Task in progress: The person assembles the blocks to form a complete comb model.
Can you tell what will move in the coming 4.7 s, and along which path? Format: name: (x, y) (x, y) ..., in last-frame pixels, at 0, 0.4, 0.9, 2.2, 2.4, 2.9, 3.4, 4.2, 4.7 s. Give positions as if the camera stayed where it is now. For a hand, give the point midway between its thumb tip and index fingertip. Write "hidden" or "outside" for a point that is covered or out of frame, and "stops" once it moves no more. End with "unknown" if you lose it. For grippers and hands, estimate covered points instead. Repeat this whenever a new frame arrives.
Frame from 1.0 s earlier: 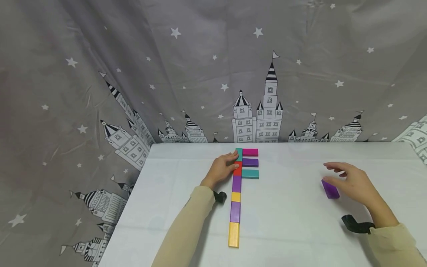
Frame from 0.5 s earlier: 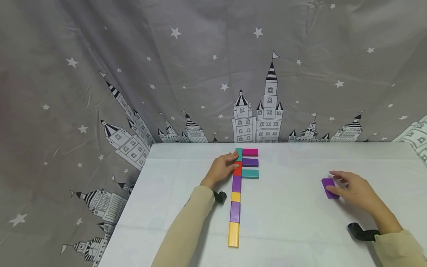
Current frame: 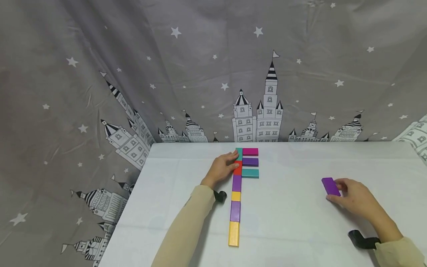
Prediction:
purple rectangular block: (331, 188) (331, 186) (328, 184) (286, 183) (279, 183) (267, 184) (257, 187) (250, 189) (250, 189)
right hand: (323, 188) (327, 190) (325, 187) (281, 186) (275, 186) (264, 185) (254, 188) (248, 189) (247, 189)

